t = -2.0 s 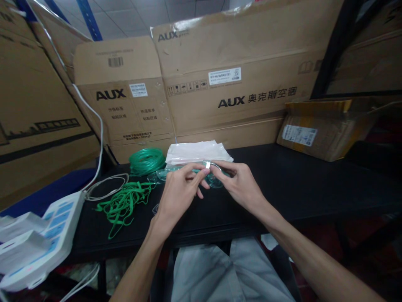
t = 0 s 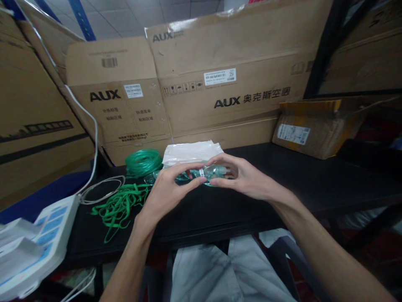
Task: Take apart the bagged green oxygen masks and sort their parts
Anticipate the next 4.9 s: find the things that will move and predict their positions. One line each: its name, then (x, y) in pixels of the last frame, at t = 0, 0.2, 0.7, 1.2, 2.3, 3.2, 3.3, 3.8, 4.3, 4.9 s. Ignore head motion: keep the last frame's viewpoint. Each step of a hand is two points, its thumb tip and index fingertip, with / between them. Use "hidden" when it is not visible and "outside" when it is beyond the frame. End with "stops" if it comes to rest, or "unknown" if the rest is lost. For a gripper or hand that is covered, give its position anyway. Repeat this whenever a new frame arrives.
clear green oxygen mask: (210, 174) (209, 173) (211, 172) (223, 169) (217, 165) (213, 171) (214, 169) (218, 170) (217, 170) (231, 169)
row of nested green masks: (160, 175) (160, 175) (160, 175) (160, 175) (178, 171) (176, 175) (176, 174) (190, 174) (191, 172) (200, 172)
left hand: (204, 180)/(204, 167) (204, 180)/(205, 165) (190, 174)/(188, 170) (169, 216)/(171, 203) (210, 169)/(212, 163) (209, 170)/(211, 163) (209, 169)/(211, 163) (187, 158)/(184, 156) (158, 171)/(152, 175) (151, 171)/(149, 171)
right hand: (211, 183)/(207, 169) (210, 179)/(206, 168) (214, 179)/(210, 170) (219, 177)/(214, 166) (224, 168)/(220, 159) (221, 172)/(213, 164) (221, 171)/(213, 165) (227, 170)/(222, 162) (225, 171)/(216, 166) (236, 167)/(231, 159)

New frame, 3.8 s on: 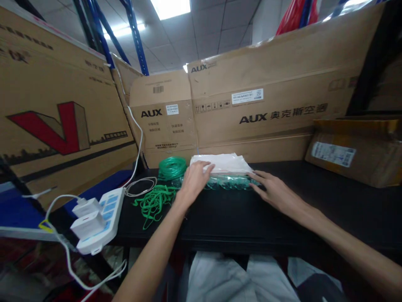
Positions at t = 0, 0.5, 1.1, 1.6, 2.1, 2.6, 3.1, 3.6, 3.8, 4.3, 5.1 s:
clear green oxygen mask: (242, 182) (242, 182) (256, 183) (256, 183) (256, 183) (256, 183) hidden hidden hidden hidden hidden
clear green oxygen mask: hidden hidden (189, 183) (189, 183) (189, 183) (186, 181) (173, 163) (195, 175) (218, 187) (225, 184) (224, 195)
row of nested green masks: (215, 182) (215, 181) (224, 182) (221, 182) (221, 182) (228, 181) (226, 181) (220, 181) (218, 178) stops
left hand: (213, 167)/(210, 165) (186, 176)/(179, 179) (181, 175)/(178, 175) unknown
right hand: (251, 184)/(246, 175) (249, 184)/(240, 178) (261, 182)/(255, 174) (237, 162)/(239, 162) (231, 161)/(229, 157) (199, 181)/(197, 179) (254, 181)/(254, 175) (242, 182)/(238, 176) (233, 179)/(230, 185) (229, 185)/(227, 181) (225, 190)/(222, 185)

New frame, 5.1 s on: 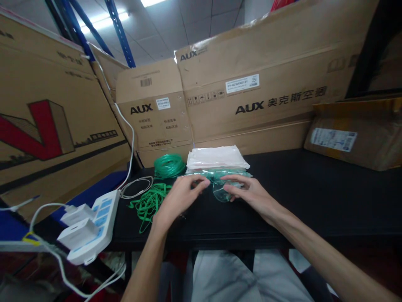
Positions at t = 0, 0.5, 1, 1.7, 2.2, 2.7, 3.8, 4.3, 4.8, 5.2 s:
clear green oxygen mask: (223, 190) (223, 195) (223, 198) (219, 204) (225, 197) (223, 199) (230, 192) (225, 189) (226, 184) (225, 184)
small metal nose clip: hidden hidden (183, 210) (190, 201) hidden hidden hidden hidden hidden hidden
left hand: (209, 182)/(209, 186) (189, 210)/(190, 202) (191, 206)/(190, 207) (194, 194)/(194, 198) (204, 199)/(209, 200) (203, 210)/(206, 208) (227, 199)/(227, 186) (220, 193)/(222, 182) (222, 187)/(223, 179) (221, 187)/(221, 180)
right hand: (223, 186)/(220, 180) (221, 188)/(218, 186) (219, 192)/(216, 190) (216, 198)/(213, 196) (216, 199)/(213, 195) (217, 192)/(217, 194) (224, 182)/(225, 186) (223, 187)/(221, 179) (231, 176)/(224, 176) (226, 180)/(222, 171)

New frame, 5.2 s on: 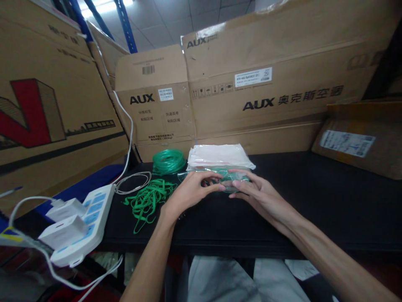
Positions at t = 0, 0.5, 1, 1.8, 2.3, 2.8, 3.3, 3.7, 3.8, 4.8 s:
clear green oxygen mask: (232, 185) (234, 187) (236, 186) (238, 183) (239, 183) (241, 179) (244, 167) (242, 168) (241, 172) (252, 183)
small metal nose clip: hidden (225, 187) (228, 186) (228, 192) (229, 194) (231, 189) (230, 165) (231, 163) (227, 163) (240, 176)
left hand: (226, 188)/(226, 181) (230, 188)/(227, 183) (227, 184)/(228, 187) (229, 190)/(230, 183) (229, 192)/(232, 185) (230, 185)/(230, 184) (233, 169)/(233, 169) (231, 167)/(229, 168) (229, 167)/(227, 171) (237, 181)/(233, 178)
right hand: (234, 181)/(229, 171) (234, 187)/(230, 171) (236, 186)/(233, 173) (232, 196)/(233, 172) (232, 197)/(234, 175) (235, 192)/(240, 171) (239, 182)/(246, 159) (256, 164)/(251, 157) (254, 166)/(244, 165) (254, 174)/(245, 173)

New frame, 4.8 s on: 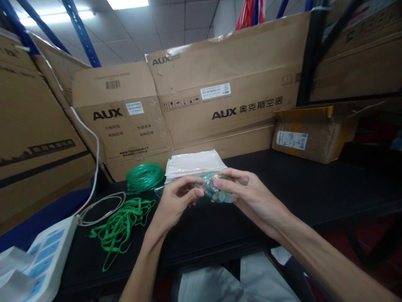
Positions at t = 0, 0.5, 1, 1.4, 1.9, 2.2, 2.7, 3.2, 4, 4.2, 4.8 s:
clear green oxygen mask: (217, 189) (214, 190) (216, 189) (216, 190) (221, 190) (213, 179) (210, 182) (204, 186) (200, 195) (202, 194) (205, 196)
left hand: (205, 189)/(204, 186) (201, 185)/(206, 178) (204, 185)/(203, 188) (206, 186)/(202, 194) (211, 187)/(211, 197) (206, 179)/(206, 188) (209, 182)/(209, 188) (203, 181)/(205, 175) (196, 184)/(191, 185) (200, 186)/(198, 185) (202, 189)/(201, 197)
right hand: (214, 181)/(209, 181) (211, 184)/(208, 183) (210, 184)/(210, 188) (212, 188)/(211, 189) (218, 181)/(215, 186) (211, 183)/(212, 167) (210, 189)/(204, 177) (208, 194)/(210, 178) (205, 202)/(192, 178) (212, 194)/(196, 178) (209, 194)/(195, 189)

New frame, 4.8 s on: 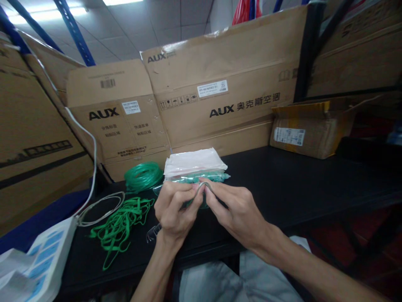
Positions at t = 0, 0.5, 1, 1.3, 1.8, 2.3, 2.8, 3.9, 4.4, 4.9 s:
clear green oxygen mask: (202, 194) (202, 189) (199, 188) (199, 186) (196, 188) (200, 187) (205, 193) (213, 188) (213, 189) (216, 183)
green elastic strap: hidden hidden hidden hidden hidden hidden hidden (130, 216) (118, 186) (189, 194)
left hand: (200, 187)/(198, 195) (204, 187)/(202, 180) (193, 182)/(190, 183) (193, 182)/(193, 182) (191, 181)/(191, 182) (197, 182)/(198, 179) (203, 184)/(208, 178) (138, 217)/(137, 218) (120, 174)/(120, 173) (182, 182)/(179, 182)
right hand: (207, 192)/(192, 187) (214, 185)/(200, 175) (205, 193)/(195, 178) (206, 192)/(196, 176) (207, 195)/(195, 179) (210, 189)/(200, 179) (209, 189)/(202, 192) (212, 178)/(210, 186) (210, 178)/(209, 187) (216, 171)/(213, 180)

